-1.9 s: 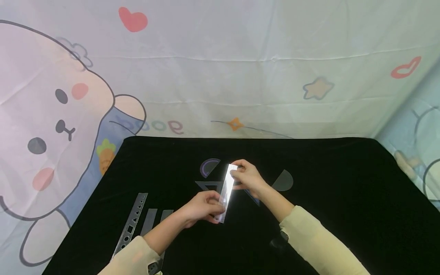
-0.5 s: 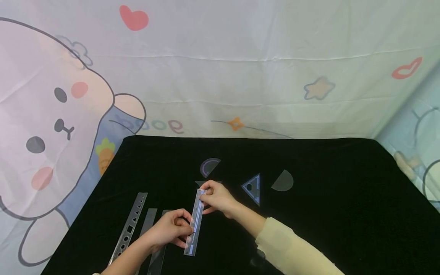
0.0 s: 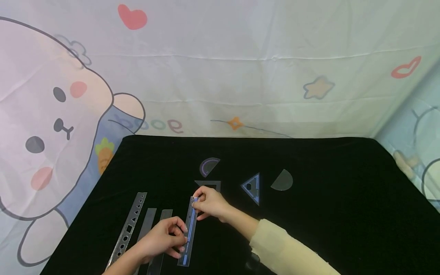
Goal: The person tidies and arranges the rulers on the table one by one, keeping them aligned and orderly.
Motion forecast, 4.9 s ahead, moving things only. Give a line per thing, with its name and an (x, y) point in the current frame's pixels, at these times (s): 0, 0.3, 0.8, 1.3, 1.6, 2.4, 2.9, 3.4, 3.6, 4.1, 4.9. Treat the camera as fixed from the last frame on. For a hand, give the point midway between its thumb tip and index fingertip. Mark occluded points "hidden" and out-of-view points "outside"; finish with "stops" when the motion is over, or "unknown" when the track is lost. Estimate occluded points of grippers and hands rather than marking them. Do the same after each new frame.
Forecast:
clear ruler with blue stripe: (190, 230) (186, 234) (182, 239) (180, 242) stops
left hand: (188, 229) (186, 231) (181, 236) (180, 237) (179, 235) (178, 236) (179, 236) (179, 227) (180, 220) (185, 202) (197, 181)
right hand: (193, 197) (190, 201) (187, 206) (185, 208) (185, 207) (184, 207) (185, 206) (186, 203) (188, 200) (193, 191) (213, 177)

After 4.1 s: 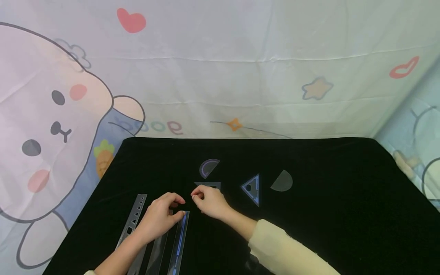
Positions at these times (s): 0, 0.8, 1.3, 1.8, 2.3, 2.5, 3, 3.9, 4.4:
left hand: (185, 204) (197, 182) (199, 176) (200, 175) (203, 178) stops
right hand: (192, 193) (213, 178) (221, 177) (223, 179) (220, 179) (219, 179) (217, 178) (220, 175) (224, 173)

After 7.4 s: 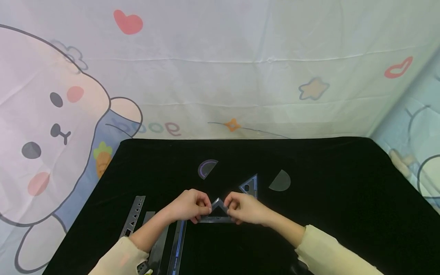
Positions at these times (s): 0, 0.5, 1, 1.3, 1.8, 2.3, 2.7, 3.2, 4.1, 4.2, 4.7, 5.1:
clear gray set square: (218, 212) (219, 225) (218, 236) (217, 243) (216, 252) (215, 258) (214, 262) (213, 265) stops
left hand: (209, 206) (210, 219) (209, 228) (208, 235) (206, 244) (205, 249) (204, 252) (203, 255) (202, 256) (202, 256) (201, 254) (206, 248)
right hand: (225, 206) (226, 218) (225, 227) (224, 232) (222, 240) (223, 246) (222, 250) (222, 252) (221, 254) (221, 254) (222, 253) (221, 250)

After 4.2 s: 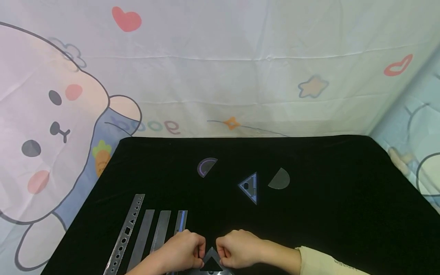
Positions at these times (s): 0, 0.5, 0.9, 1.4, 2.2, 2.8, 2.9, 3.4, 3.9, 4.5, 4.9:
left hand: (201, 254) (201, 252) (205, 246) (211, 222) (216, 191) (223, 178) (224, 177) (230, 172) (238, 173) stops
right hand: (220, 252) (221, 251) (220, 248) (220, 223) (233, 189) (245, 177) (248, 176) (253, 174) (253, 174) (251, 175) (249, 175)

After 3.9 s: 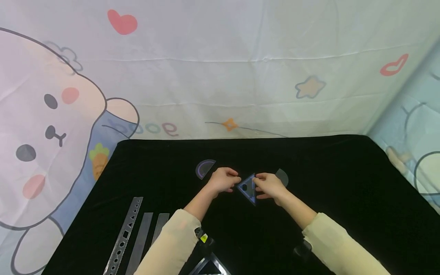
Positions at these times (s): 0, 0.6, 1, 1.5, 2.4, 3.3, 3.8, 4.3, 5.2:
blue set square: (248, 188) (246, 188) (244, 189) (244, 189) (243, 189) (243, 192) (243, 193) (242, 204) (246, 220)
left hand: (236, 174) (238, 175) (239, 176) (239, 177) (238, 178) (239, 182) (237, 182) (238, 189) (243, 203)
right hand: (252, 175) (249, 176) (248, 176) (248, 176) (246, 175) (248, 182) (249, 183) (248, 187) (251, 208)

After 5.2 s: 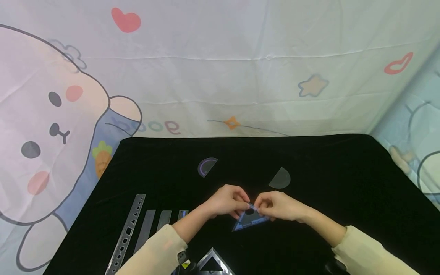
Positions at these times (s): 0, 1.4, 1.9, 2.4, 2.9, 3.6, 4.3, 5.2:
blue set square: (250, 217) (265, 248) (269, 256) (270, 261) (271, 264) stops
left hand: (246, 201) (258, 230) (260, 237) (263, 241) (263, 245) (262, 246) (262, 246) (259, 239)
right hand: (254, 207) (267, 235) (269, 241) (271, 245) (271, 250) (272, 252) (272, 251) (269, 248)

